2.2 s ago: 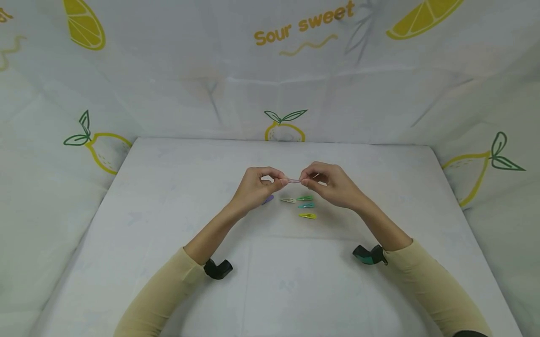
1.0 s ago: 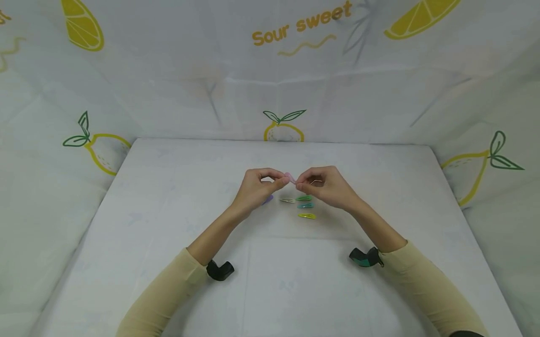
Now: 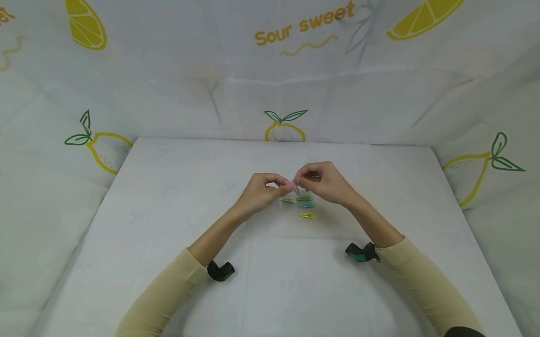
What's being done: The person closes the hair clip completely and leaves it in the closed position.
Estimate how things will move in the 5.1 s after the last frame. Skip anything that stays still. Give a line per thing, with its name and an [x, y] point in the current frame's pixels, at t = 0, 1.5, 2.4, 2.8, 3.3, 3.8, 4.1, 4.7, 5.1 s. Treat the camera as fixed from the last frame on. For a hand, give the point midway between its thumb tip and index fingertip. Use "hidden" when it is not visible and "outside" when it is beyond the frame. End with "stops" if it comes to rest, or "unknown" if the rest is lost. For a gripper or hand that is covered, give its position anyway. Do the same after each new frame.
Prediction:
pink hair clip: [295, 186] [291, 177] [292, 180] [290, 182] [288, 185] [287, 195] [287, 198] [287, 203] [287, 204]
left hand: [299, 189] [295, 188] [291, 186] [289, 185] [286, 186] [285, 195] [285, 200] [286, 205] [286, 205]
right hand: [304, 183] [304, 175] [306, 180] [304, 184] [303, 188] [302, 198] [302, 203] [301, 207] [301, 208]

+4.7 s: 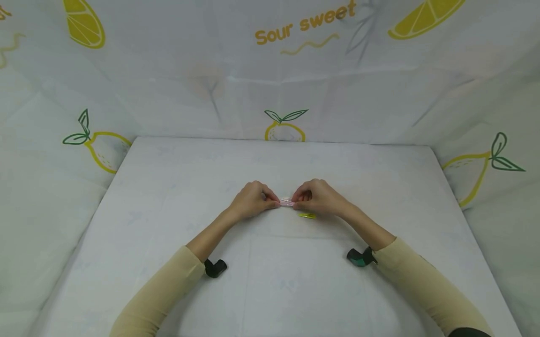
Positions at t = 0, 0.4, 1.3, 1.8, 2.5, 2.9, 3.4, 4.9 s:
purple hair clip: [268, 198] [268, 198] [268, 198] [268, 198] [268, 199] [269, 199] [268, 200] [272, 187]
left hand: [286, 205] [286, 205] [285, 205] [276, 198] [269, 202] [268, 202] [268, 204] [272, 191]
right hand: [301, 207] [301, 208] [300, 207] [293, 201] [281, 198] [278, 199] [278, 201] [284, 188]

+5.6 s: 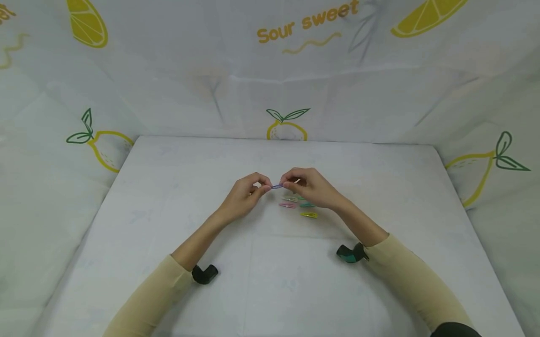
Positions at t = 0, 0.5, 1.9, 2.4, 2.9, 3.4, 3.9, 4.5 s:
purple hair clip: [277, 186] [279, 188] [283, 191] [284, 193] [286, 199] [287, 205] [286, 208] [286, 211]
left hand: [277, 189] [279, 190] [280, 195] [281, 197] [282, 202] [282, 208] [283, 211] [285, 213]
right hand: [289, 186] [292, 188] [296, 192] [298, 196] [300, 201] [300, 208] [300, 212] [301, 214]

